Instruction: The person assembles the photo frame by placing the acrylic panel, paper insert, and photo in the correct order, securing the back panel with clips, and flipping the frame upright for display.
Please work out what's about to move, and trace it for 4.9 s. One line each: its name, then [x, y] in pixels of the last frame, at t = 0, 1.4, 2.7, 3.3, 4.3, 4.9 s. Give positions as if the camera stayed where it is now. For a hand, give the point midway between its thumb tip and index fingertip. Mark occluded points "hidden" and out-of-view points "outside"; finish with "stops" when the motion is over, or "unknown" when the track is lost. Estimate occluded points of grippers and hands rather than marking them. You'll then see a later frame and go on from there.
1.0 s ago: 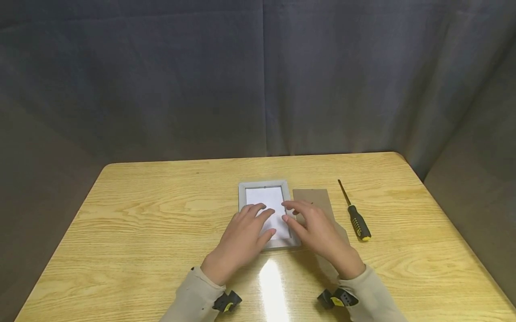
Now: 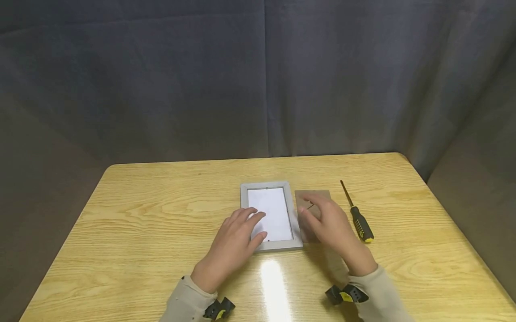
brown back panel with stand: [315, 215] [316, 215] [317, 206] [307, 204] [283, 205] [270, 209]
left hand: [266, 220] [283, 237] [281, 234] [268, 222] [250, 218] [250, 223]
right hand: [298, 200] [318, 213] [320, 201] [311, 200] [287, 202] [275, 206]

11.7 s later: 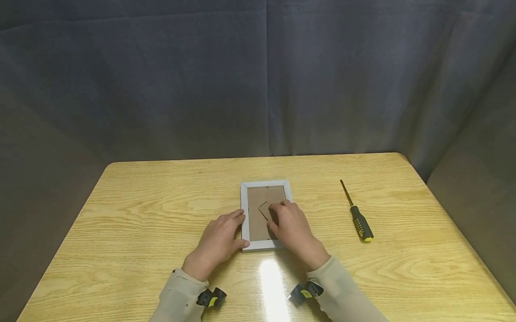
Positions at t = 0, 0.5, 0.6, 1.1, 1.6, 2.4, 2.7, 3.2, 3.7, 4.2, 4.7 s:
black and yellow screwdriver: [356, 212] [356, 212] [356, 212] [356, 212] [356, 212] [356, 212] [355, 211] [354, 211] [352, 201] [341, 195] [334, 194]
left hand: [249, 225] [251, 224] [253, 223] [255, 222] [259, 223] stops
right hand: [270, 212] [272, 205] [275, 204] [288, 201] [310, 197] [340, 199] [341, 207] [346, 201] [344, 190] [333, 187] [326, 188]

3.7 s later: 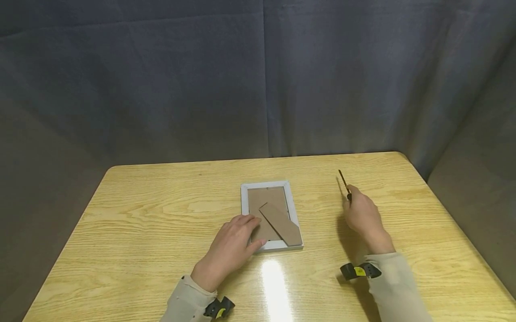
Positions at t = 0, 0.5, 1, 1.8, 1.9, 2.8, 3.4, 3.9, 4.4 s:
black and yellow screwdriver: [352, 201] [341, 195] [334, 194] [314, 201] [312, 202] [298, 209] [296, 211] [292, 211] [291, 212]
left hand: [264, 226] [263, 225] [262, 223] [259, 222] [259, 221] [255, 222] [253, 226] stops
right hand: [344, 190] [333, 188] [326, 188] [307, 194] [305, 195] [291, 202] [288, 203] [285, 203] [284, 205]

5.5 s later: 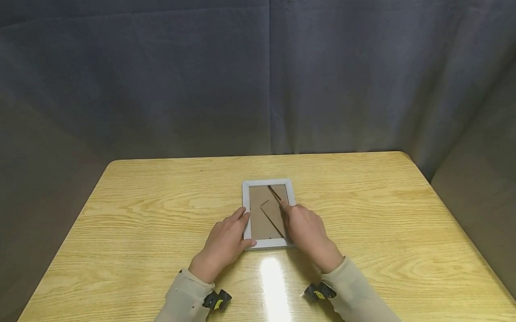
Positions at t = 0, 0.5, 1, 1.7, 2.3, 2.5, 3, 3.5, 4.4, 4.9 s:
light gray photo frame: [271, 212] [271, 212] [271, 212] [268, 210] [265, 203] stops
brown back panel with stand: [270, 211] [270, 211] [270, 211] [268, 209] [264, 202] stops
black and yellow screwdriver: [288, 209] [289, 209] [288, 211] [284, 212] [272, 215] stops
right hand: [284, 206] [285, 205] [284, 206] [280, 207] [270, 213] stops

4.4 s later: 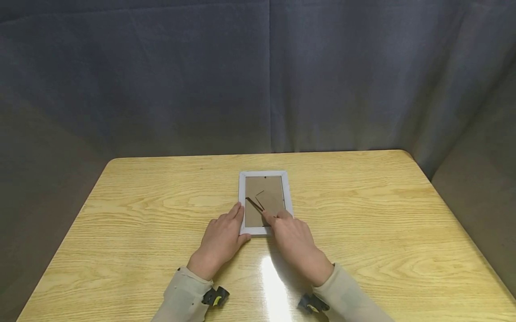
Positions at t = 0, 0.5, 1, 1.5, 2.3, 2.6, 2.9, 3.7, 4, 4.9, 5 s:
black and yellow screwdriver: [270, 218] [272, 217] [277, 214] [279, 213] [289, 207] [296, 206] [300, 207] [297, 212] [294, 213] stops
right hand: [270, 216] [271, 215] [274, 211] [275, 209] [284, 202] [289, 198] [292, 199] [291, 203] [290, 205] [289, 209] [289, 209]

